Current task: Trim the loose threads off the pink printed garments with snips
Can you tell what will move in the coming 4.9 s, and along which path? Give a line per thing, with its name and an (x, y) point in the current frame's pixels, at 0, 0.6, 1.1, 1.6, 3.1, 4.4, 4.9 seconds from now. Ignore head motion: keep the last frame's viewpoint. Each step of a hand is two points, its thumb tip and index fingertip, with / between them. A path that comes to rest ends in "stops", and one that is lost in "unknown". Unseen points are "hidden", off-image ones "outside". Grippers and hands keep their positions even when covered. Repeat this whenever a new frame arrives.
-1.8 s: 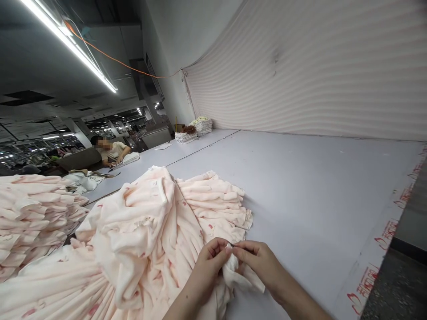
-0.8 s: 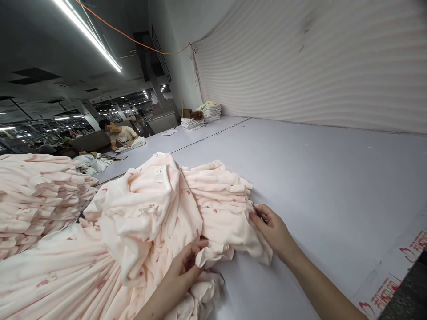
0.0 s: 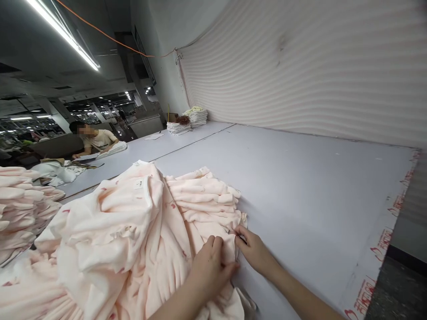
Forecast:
black thread snips: (241, 236) (237, 237) (223, 230) (216, 241) (206, 240) (222, 222) (217, 236)
pink printed garment: (220, 238) (216, 256) (206, 248) (206, 257) (198, 261) (208, 256) (208, 259)
left hand: (231, 262)/(225, 250) (205, 231)/(209, 232) (208, 244)/(205, 240) (194, 255)/(201, 238) (196, 241)/(195, 240) (200, 236)/(205, 237) (204, 235)/(207, 237)
right hand: (235, 237)/(231, 239) (226, 232)/(223, 229) (210, 229)/(211, 238) (211, 244)/(204, 237) (198, 239)/(197, 243) (213, 222)/(211, 228) (208, 234)/(205, 237)

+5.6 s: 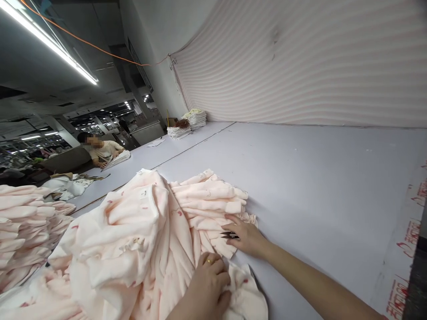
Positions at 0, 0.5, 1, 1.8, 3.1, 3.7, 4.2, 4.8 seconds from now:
black thread snips: (230, 235) (274, 230) (283, 253) (269, 305) (257, 280) (262, 293) (276, 282) (310, 276)
pink printed garment: hidden (250, 258) (254, 275) (253, 310) (248, 312) (247, 314) (248, 309) (228, 299)
right hand: (230, 242)/(222, 229) (267, 230)/(260, 236) (270, 254)/(267, 257) (270, 313)/(263, 300) (246, 280)/(241, 286) (249, 292)/(242, 289) (273, 288)/(265, 283) (296, 282)/(288, 281)

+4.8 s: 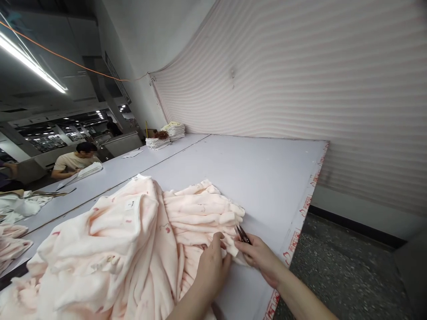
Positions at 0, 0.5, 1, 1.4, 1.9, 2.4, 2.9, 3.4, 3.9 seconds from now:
black thread snips: (244, 236) (246, 251) (245, 254) (239, 245) (225, 248) (228, 242) (230, 246) (242, 214) (244, 223)
pink printed garment: (223, 238) (223, 246) (222, 248) (221, 249) (213, 257) (214, 256) (215, 259) (203, 258) (219, 278)
pink printed garment: hidden hidden hidden hidden hidden hidden hidden (219, 223) (217, 231)
left hand: (226, 256)/(226, 240) (215, 251)/(222, 247) (215, 252)/(223, 248) (221, 256)/(222, 254) (217, 245)/(217, 247) (216, 243)/(217, 248) (218, 243)/(218, 246) (199, 233)/(195, 236) (204, 245)/(210, 239)
right hand: (234, 240)/(233, 244) (237, 251)/(233, 245) (237, 253)/(232, 250) (233, 250)/(231, 246) (219, 246)/(216, 240) (220, 240)/(220, 244) (220, 245)/(217, 252) (236, 214)/(236, 218) (235, 222)/(236, 225)

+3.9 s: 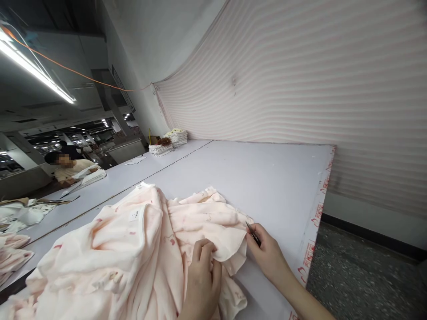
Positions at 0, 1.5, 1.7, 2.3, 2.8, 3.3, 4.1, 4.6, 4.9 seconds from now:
black thread snips: (254, 235) (247, 263) (248, 264) (248, 236) (230, 248) (223, 245) (230, 252) (241, 223) (249, 211)
pink printed garment: (225, 244) (223, 249) (224, 250) (223, 250) (216, 270) (212, 272) (217, 274) (215, 263) (199, 271)
pink printed garment: hidden hidden hidden hidden hidden hidden hidden (214, 219) (225, 229)
left hand: (212, 259)/(219, 252) (212, 264)/(221, 257) (213, 263)/(221, 256) (221, 256)/(220, 262) (210, 245)/(215, 244) (212, 250)/(215, 253) (215, 247)/(218, 249) (211, 260)/(208, 266) (190, 241)/(188, 243)
right hand: (245, 233)/(245, 236) (240, 265)/(233, 262) (240, 264)/(233, 263) (239, 235)/(237, 247) (217, 251)/(214, 241) (218, 244)/(218, 251) (220, 250)/(216, 247) (241, 230)/(237, 220) (242, 211)/(239, 221)

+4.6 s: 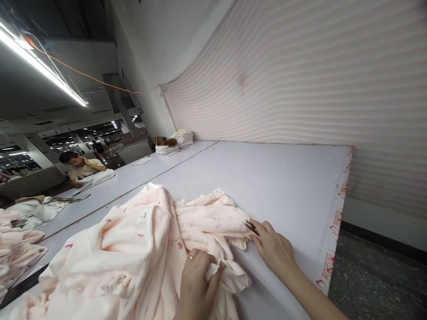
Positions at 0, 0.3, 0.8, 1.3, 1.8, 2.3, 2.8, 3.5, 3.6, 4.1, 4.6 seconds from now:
black thread snips: (252, 228) (262, 215) (253, 243) (259, 257) (248, 251) (239, 243) (242, 257) (249, 221) (256, 219) (250, 241) (245, 245)
pink printed garment: (227, 271) (210, 279) hidden hidden hidden hidden hidden hidden hidden hidden hidden
pink printed garment: (223, 222) (236, 234) (234, 256) (236, 266) (229, 270) (230, 278) (229, 281) (187, 251) (191, 258) hidden hidden
pink printed garment: hidden hidden hidden hidden hidden hidden hidden (228, 228) (231, 228) (233, 267) (231, 269)
left hand: (222, 268)/(219, 274) (200, 246)/(198, 248) (226, 255)/(231, 251) (227, 259)/(234, 254) (222, 244)/(227, 251) (225, 251)/(229, 258) (226, 253)/(229, 256) (173, 243)/(168, 247) (185, 255)/(182, 253) (227, 252)/(227, 234) (222, 254)/(224, 254)
right hand: (253, 236)/(248, 225) (254, 216)/(250, 226) (248, 246)/(246, 239) (251, 257)/(244, 261) (235, 246)/(232, 241) (231, 244)/(232, 252) (233, 257)/(227, 258) (249, 224)/(246, 224) (250, 218)/(249, 221) (237, 242)/(230, 236) (235, 240)/(234, 245)

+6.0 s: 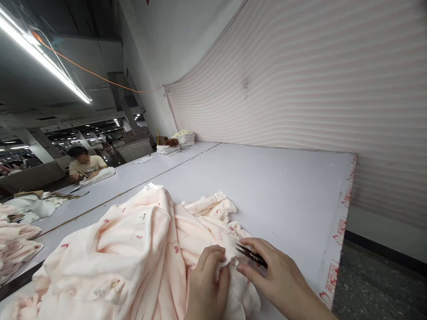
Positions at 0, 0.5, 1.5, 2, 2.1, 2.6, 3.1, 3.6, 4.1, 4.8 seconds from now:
black thread snips: (252, 254) (234, 253) (236, 254) (251, 229) (260, 218) (261, 221) (260, 245) (251, 253) (248, 244) (239, 242)
pink printed garment: (230, 262) (223, 278) (224, 282) hidden hidden hidden hidden hidden hidden hidden
pink printed garment: hidden hidden hidden (228, 236) (234, 228) (246, 245) (239, 250) (237, 263) (238, 261) (235, 266)
left hand: (223, 265)/(228, 263) (219, 253)/(220, 258) (220, 256)/(220, 259) unknown
right hand: (241, 261)/(237, 251) (224, 251)/(224, 258) (230, 252)/(227, 258) (247, 231)/(248, 235) (252, 221)/(253, 227) (253, 221)/(253, 230) (251, 242)/(246, 230) (246, 257)/(241, 256) (243, 244)/(242, 246) (233, 240)/(231, 244)

